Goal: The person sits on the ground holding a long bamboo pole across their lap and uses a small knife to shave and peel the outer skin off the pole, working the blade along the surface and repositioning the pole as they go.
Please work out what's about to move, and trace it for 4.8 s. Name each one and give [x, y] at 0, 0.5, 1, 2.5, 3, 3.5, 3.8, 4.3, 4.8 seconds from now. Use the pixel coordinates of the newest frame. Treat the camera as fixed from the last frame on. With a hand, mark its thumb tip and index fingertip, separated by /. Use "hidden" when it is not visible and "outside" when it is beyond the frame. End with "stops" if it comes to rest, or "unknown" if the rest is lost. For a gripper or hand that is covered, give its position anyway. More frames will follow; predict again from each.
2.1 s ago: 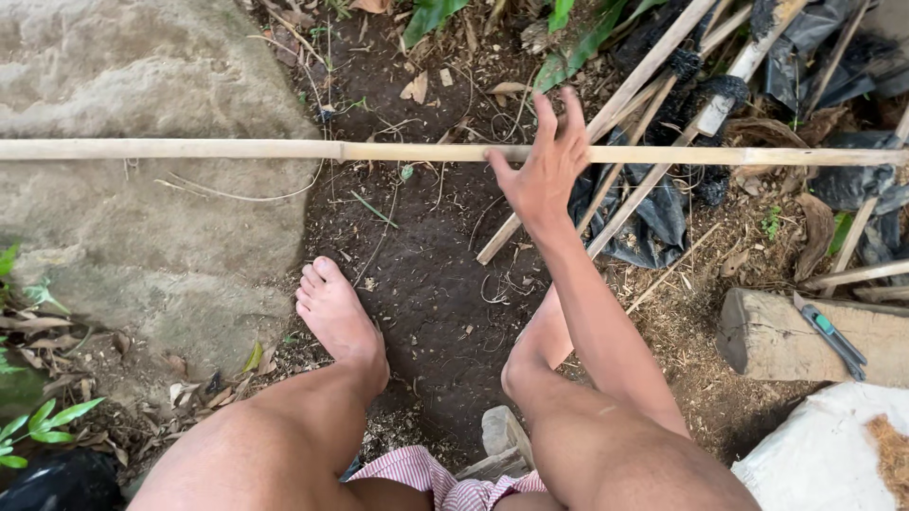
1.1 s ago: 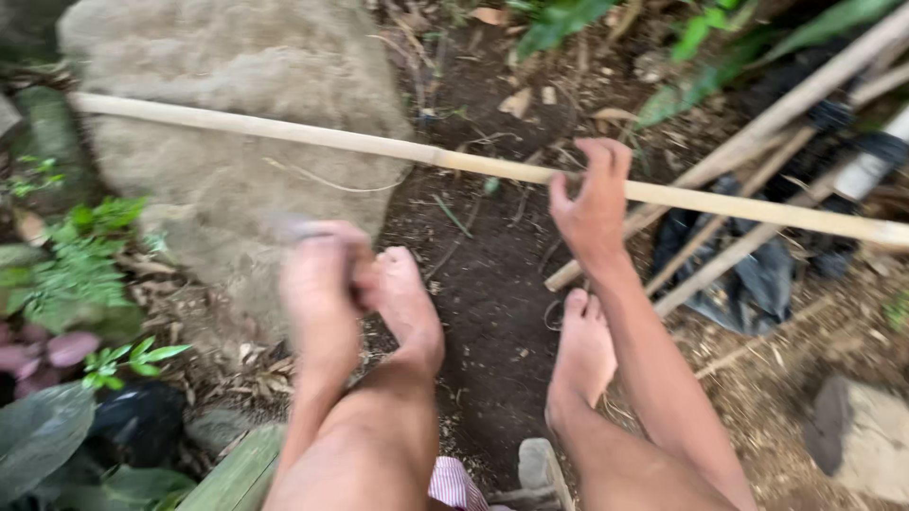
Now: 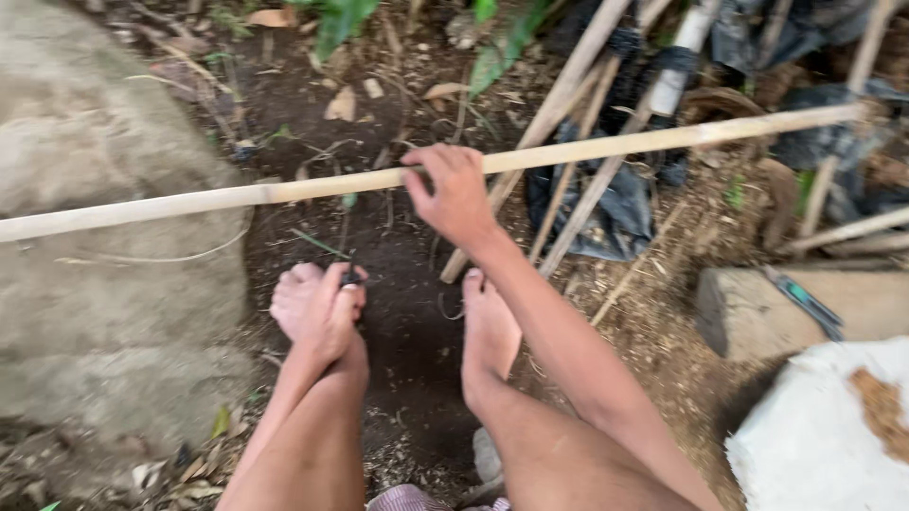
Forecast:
long pale bamboo strip: [369, 180] [364, 179] [360, 175] [357, 170] [353, 178] [353, 178] [353, 178] [410, 223] [413, 235]
small black-handled knife: [351, 278] [404, 224] [406, 213] [407, 211] [422, 247] [452, 260] [456, 241] [450, 251] [448, 253]
left hand: [351, 287]/[366, 270] [417, 226]/[415, 213] [425, 209]/[419, 202] [433, 197]/[422, 188] [439, 258]/[426, 239] [443, 295]/[441, 242] [409, 215]/[382, 149] [429, 232]/[402, 223] [434, 241]/[410, 236]
right hand: [393, 161]/[394, 147] [400, 170]/[406, 158] [404, 165]/[405, 154] [389, 179]/[408, 125] [404, 199]/[428, 124] [455, 268]/[452, 282] [452, 244]/[440, 254] [448, 255]/[438, 252] [441, 247]/[437, 246]

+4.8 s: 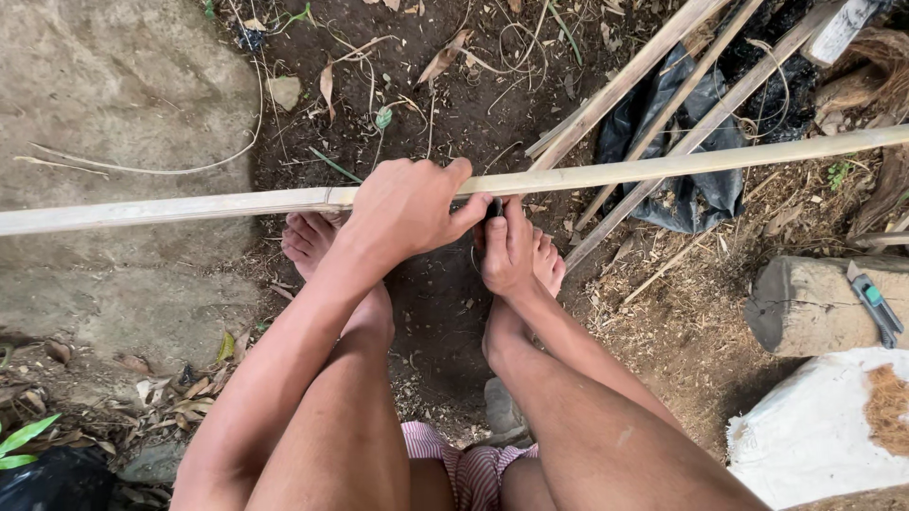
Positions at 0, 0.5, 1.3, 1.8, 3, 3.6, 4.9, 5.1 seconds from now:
long pale bamboo strip: [462, 187] [447, 192] [412, 194] [423, 192] stops
small black-handled knife: [496, 210] [496, 211] [404, 218] [476, 208] [409, 218] [510, 212] [458, 214] [447, 211]
left hand: [485, 197]/[455, 184] [442, 227]/[425, 154] [372, 220]/[372, 205] [373, 215]/[362, 207] [364, 214]/[370, 195] [372, 213]/[357, 205] stops
right hand: [491, 205]/[481, 197] [486, 215]/[488, 202] [382, 226]/[382, 238] [452, 212]/[462, 236] [390, 226]/[407, 249] [485, 216]/[501, 238] [430, 222]/[450, 242] [421, 223]/[436, 239]

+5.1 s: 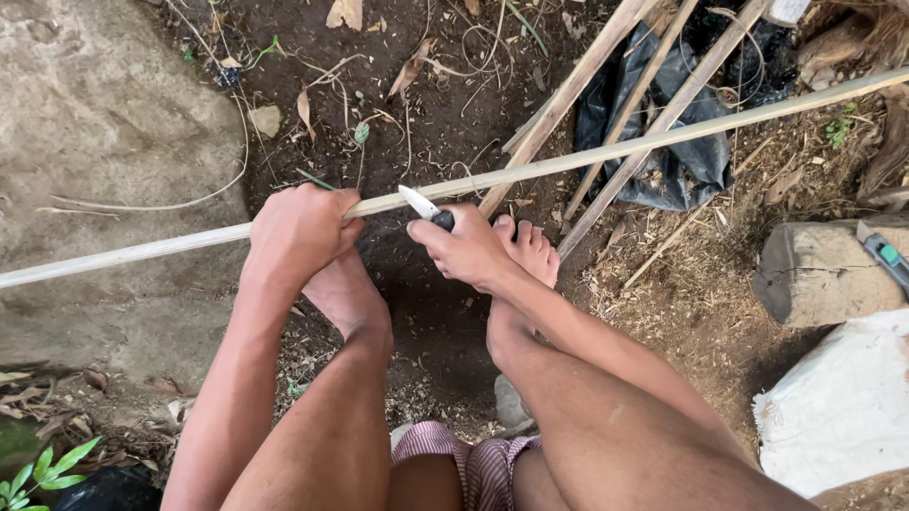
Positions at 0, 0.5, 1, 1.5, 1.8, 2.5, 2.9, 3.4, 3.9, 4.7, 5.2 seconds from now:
long pale bamboo strip: [415, 196] [418, 195] [419, 195] [415, 201] [422, 197] [445, 196] stops
small black-handled knife: [433, 213] [508, 202] [685, 173] [478, 237] [490, 230] [486, 213] [487, 215] [484, 215] [484, 216] [483, 212] [482, 209]
left hand: [359, 223]/[346, 218] [361, 223]/[343, 218] [359, 225]/[338, 220] [399, 238]/[359, 211] [440, 227]/[407, 175] [469, 204]/[455, 189] [471, 206]/[450, 194] [472, 204]/[451, 196] [472, 206]/[451, 194] [470, 207]/[452, 198] [469, 199]/[457, 195]
right hand: [409, 227]/[426, 240] [483, 215]/[496, 231] [652, 178]/[670, 197] [479, 245]/[478, 247] [486, 231]/[482, 245] [478, 211]/[477, 231] [479, 215]/[478, 232] [477, 217]/[473, 232] [474, 217]/[473, 231] [482, 216]/[472, 231] [477, 209]/[466, 212]

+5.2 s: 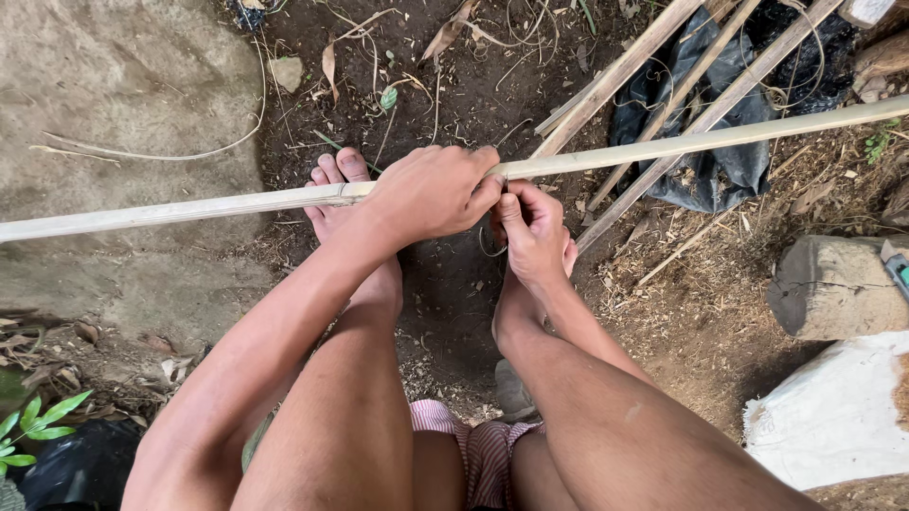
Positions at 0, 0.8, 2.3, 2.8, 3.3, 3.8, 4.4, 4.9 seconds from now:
long pale bamboo strip: [469, 176] [473, 174] [456, 163] [450, 158] [455, 161] stops
small black-handled knife: [506, 192] [503, 190] [551, 172] [469, 181] [490, 182] [506, 179] [570, 158] [607, 153]
left hand: [498, 180]/[483, 175] [500, 184]/[481, 171] [443, 175]/[419, 169] [434, 171]/[408, 172] stops
right hand: [502, 191]/[489, 193] [503, 196]/[491, 209] [529, 158]/[527, 166] [467, 188]/[453, 193] [490, 186]/[478, 201] [500, 186]/[485, 198] [560, 168]/[548, 180] [600, 165]/[590, 176]

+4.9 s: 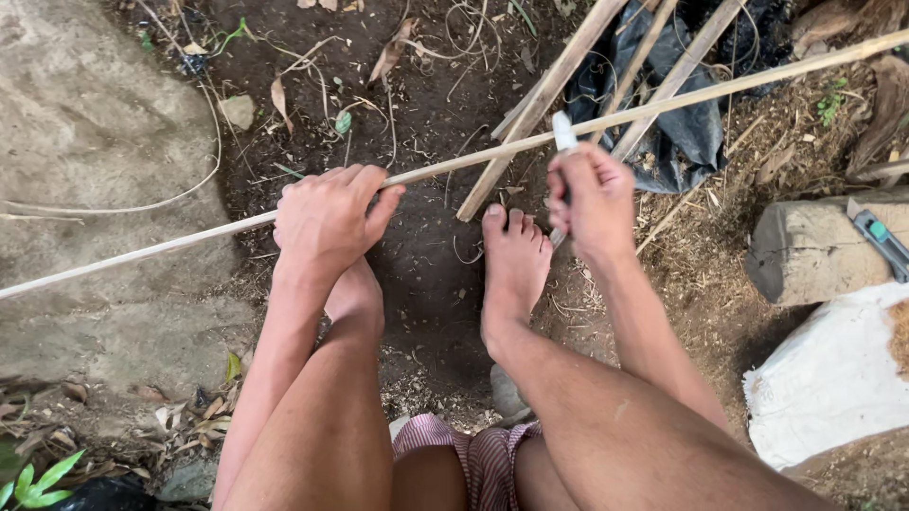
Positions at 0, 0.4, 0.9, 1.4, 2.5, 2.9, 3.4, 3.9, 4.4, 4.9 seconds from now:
long pale bamboo strip: [420, 175] [417, 182] [419, 180] [419, 179] [409, 173] [402, 170] [401, 173] [399, 173] [390, 168] [390, 173]
small black-handled knife: [567, 148] [675, 146] [522, 174] [512, 190] [744, 118] [578, 142] [609, 130] [719, 109] [638, 125] [857, 84]
left hand: [401, 186]/[372, 193] [400, 195]/[376, 195] [397, 191]/[372, 193] [395, 191]/[369, 195] [378, 184]/[353, 193] [374, 181]/[354, 190] [373, 184]/[353, 185] [366, 183]/[349, 183] stops
right hand: [562, 160]/[554, 171] [662, 157]/[656, 175] [523, 181]/[515, 190] [510, 198]/[499, 203] [717, 114]/[710, 124] [569, 143]/[561, 159] [603, 138]/[592, 158] [703, 116]/[694, 131] [634, 135]/[623, 150] [838, 78]/[829, 91]

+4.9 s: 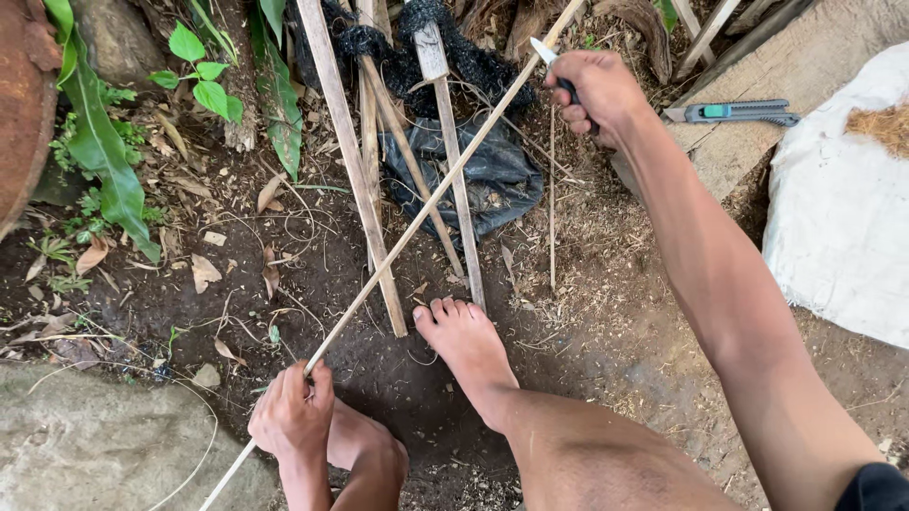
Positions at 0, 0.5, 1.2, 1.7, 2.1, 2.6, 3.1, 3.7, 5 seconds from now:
long pale bamboo strip: [331, 339] [331, 340] [367, 328] [358, 331] [360, 332] [364, 332] [362, 336] [369, 335] [362, 329]
small black-handled knife: [555, 65] [489, 136] [463, 257] [418, 329] [412, 330] [400, 323] [400, 325] [410, 333] [397, 324]
left hand: [314, 360]/[304, 370] [318, 362]/[307, 371] [359, 365]/[331, 357] [381, 337]/[354, 319] [372, 329]/[360, 338] [374, 327]/[361, 337] [383, 336]/[360, 334] [385, 330]/[371, 338] [377, 324]/[363, 335]
right hand: [544, 70]/[541, 85] [488, 149]/[491, 165] [456, 265]/[463, 275] [417, 346]/[426, 350] [411, 337]/[415, 350] [401, 333]/[413, 334] [402, 332]/[411, 350] [410, 333]/[421, 356] [393, 327]/[403, 344]

